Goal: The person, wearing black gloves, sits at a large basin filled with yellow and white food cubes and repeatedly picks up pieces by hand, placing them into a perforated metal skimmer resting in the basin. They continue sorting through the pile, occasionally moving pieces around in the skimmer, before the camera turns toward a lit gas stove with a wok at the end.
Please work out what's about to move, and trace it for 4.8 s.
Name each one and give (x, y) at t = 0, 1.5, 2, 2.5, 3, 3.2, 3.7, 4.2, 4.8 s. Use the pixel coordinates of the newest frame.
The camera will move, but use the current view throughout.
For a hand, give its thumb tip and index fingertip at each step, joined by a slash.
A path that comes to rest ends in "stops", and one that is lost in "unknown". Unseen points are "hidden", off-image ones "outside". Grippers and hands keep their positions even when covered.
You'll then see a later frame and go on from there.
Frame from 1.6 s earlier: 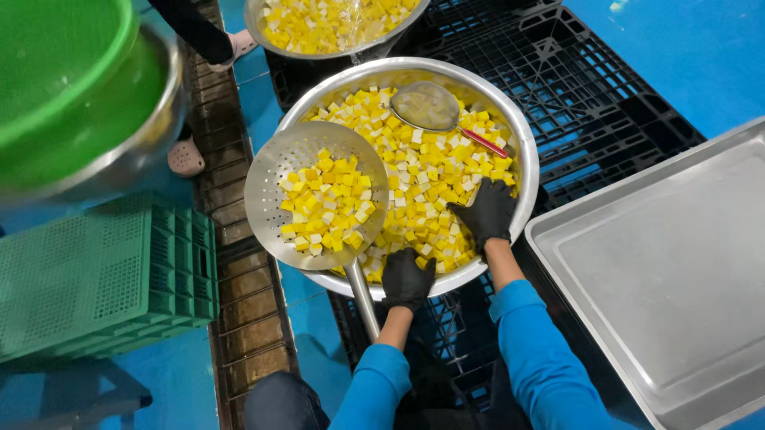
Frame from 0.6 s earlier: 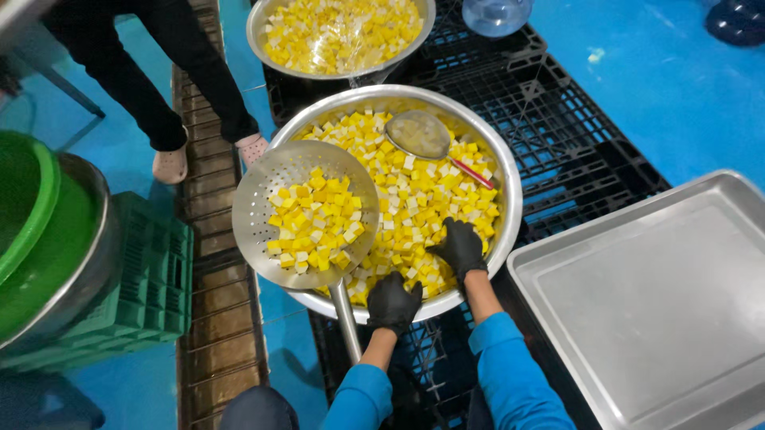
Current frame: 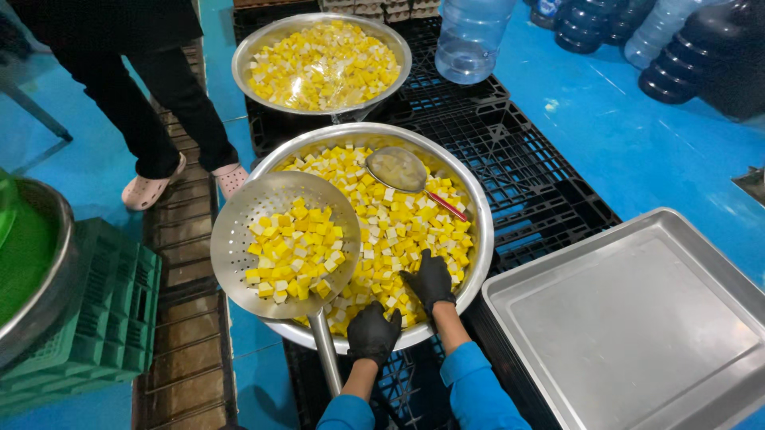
left hand: (399, 312)/(381, 315) (371, 325)/(358, 320) (374, 328)/(361, 324) (379, 328)/(368, 323) (381, 328)/(370, 323) (381, 327)/(369, 324) stops
right hand: (401, 272)/(424, 254) (301, 233)/(295, 227) (323, 190)/(326, 177) (359, 262)/(347, 221) (359, 259)/(340, 224) (363, 261)/(347, 233) (351, 235)/(350, 228) (359, 257)/(350, 231) (337, 227)/(337, 222)

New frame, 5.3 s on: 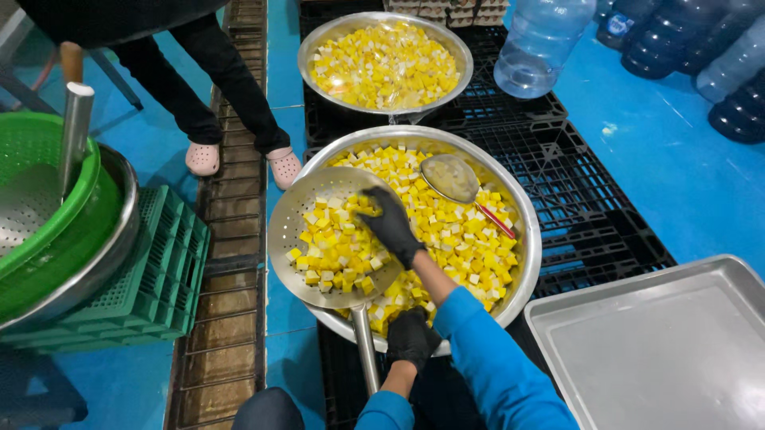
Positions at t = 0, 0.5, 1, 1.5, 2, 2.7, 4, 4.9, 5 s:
right hand: (359, 215)/(366, 194) (407, 260)/(419, 225) (421, 264)/(418, 229) (422, 260)/(416, 225) (418, 260)/(419, 224) (421, 261)/(421, 230) (378, 216)/(373, 204) (418, 222)/(432, 215) (421, 256)/(441, 242)

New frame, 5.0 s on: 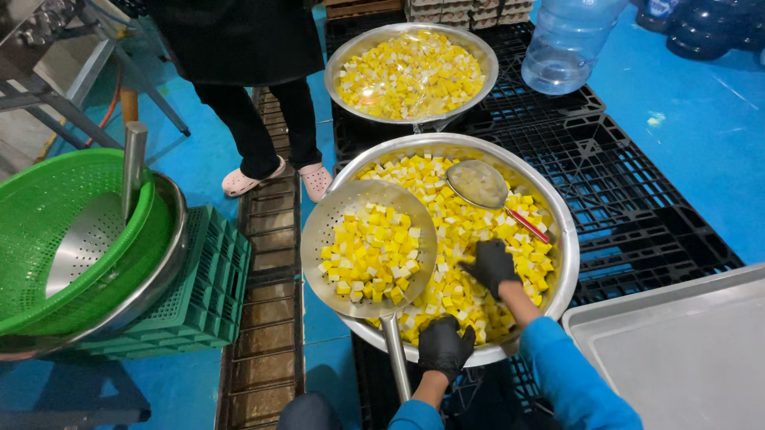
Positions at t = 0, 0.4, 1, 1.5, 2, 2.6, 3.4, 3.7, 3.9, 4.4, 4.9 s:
left hand: (473, 329)/(457, 331) (473, 330)/(456, 333) (473, 329)/(456, 330) (476, 331)/(460, 332) (474, 332)/(459, 335) (473, 333)/(458, 336) (472, 328)/(458, 332) (472, 327)/(458, 329) (472, 326)/(458, 326) (469, 333)/(440, 308) (467, 339)/(450, 333)
right hand: (458, 264)/(478, 250) (461, 265)/(480, 245) (465, 255)/(500, 236) (458, 268)/(480, 253) (452, 287)/(473, 256) (456, 286)/(468, 254) (419, 232)/(419, 232) (434, 230)/(439, 218) (457, 267)/(478, 251) (443, 306)/(462, 279) (446, 321)/(450, 294)

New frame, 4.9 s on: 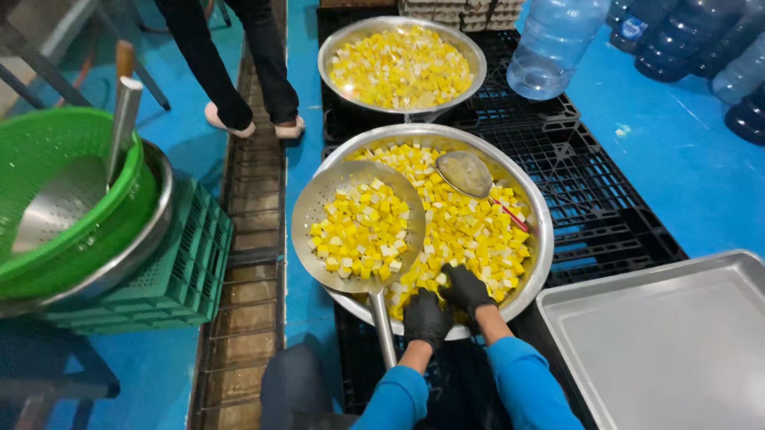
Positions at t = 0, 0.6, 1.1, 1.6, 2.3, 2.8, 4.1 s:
left hand: (453, 302)/(436, 297) (453, 300)/(432, 291) (452, 304)/(434, 298) (443, 304)/(419, 284) (446, 307)/(421, 294) (442, 303)/(425, 286) (436, 300)/(425, 289)
right hand: (432, 287)/(437, 261) (413, 234)/(412, 214) (392, 176)/(384, 167) (431, 297)/(450, 270) (435, 311)/(440, 276) (433, 303)/(434, 270) (387, 202)/(382, 187)

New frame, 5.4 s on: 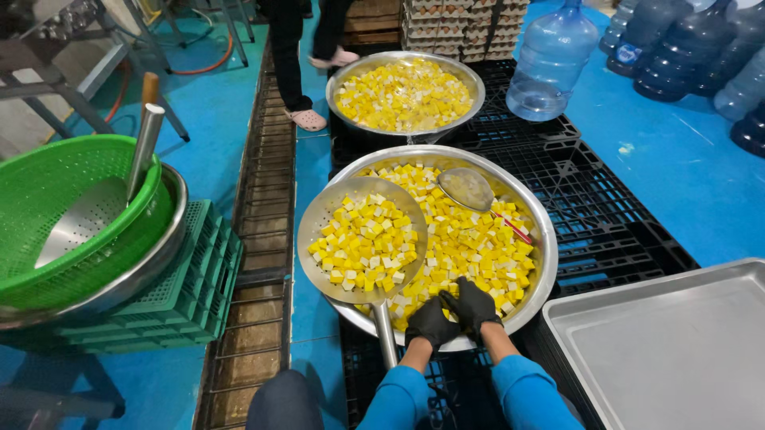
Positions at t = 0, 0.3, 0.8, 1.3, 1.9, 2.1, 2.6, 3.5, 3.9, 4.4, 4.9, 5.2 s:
handful of yellow and white cubes: hidden hidden hidden (509, 278) (422, 269) (350, 260) hidden hidden hidden hidden hidden hidden
left hand: (473, 325)/(445, 301) (475, 327)/(453, 303) (474, 316)/(452, 303) (404, 209)/(399, 195) (307, 272)/(309, 259) (317, 287)/(316, 283) (306, 287)/(309, 285) (324, 290)/(320, 285) (323, 296)/(321, 290) (328, 292)/(326, 286) (327, 289)/(325, 284) (321, 289)/(320, 284)
right hand: (436, 292)/(456, 275) (433, 292)/(447, 280) (438, 287)/(455, 281) (540, 254)/(511, 241) (424, 242)/(411, 240) (332, 238)/(333, 235) (334, 198)/(335, 180) (411, 303)/(424, 274) (411, 303)/(422, 277) (414, 299)/(424, 281) (415, 297)/(423, 281) (425, 274)/(438, 269)

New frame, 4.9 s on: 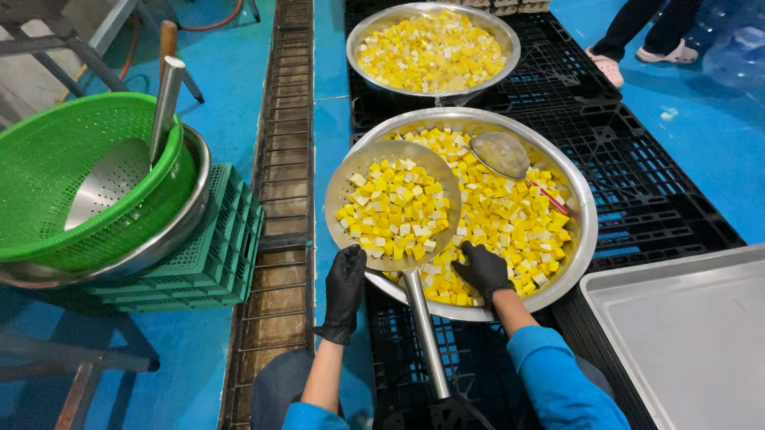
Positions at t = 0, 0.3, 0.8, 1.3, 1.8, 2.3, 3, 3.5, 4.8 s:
perforated metal skimmer: (393, 209) (391, 209) (386, 209) (377, 212) (379, 209) (387, 206) stops
handful of yellow and white cubes: hidden hidden (502, 220) (402, 178) hidden hidden hidden hidden hidden
left hand: (363, 254)/(360, 248) (357, 253)/(355, 249) (346, 252)/(346, 248) (335, 252)/(338, 249) (338, 253)/(341, 250) (360, 245)/(358, 241) (371, 248)/(368, 246) (370, 245)/(366, 244) (356, 249)/(355, 246)
right hand: (452, 263)/(460, 248) (463, 240)/(476, 235) (517, 199)/(502, 196) (393, 151)/(391, 151) (440, 145)/(435, 138) (468, 279)/(497, 260) (467, 289)/(498, 265) (468, 287)/(483, 265) (498, 216)/(489, 210)

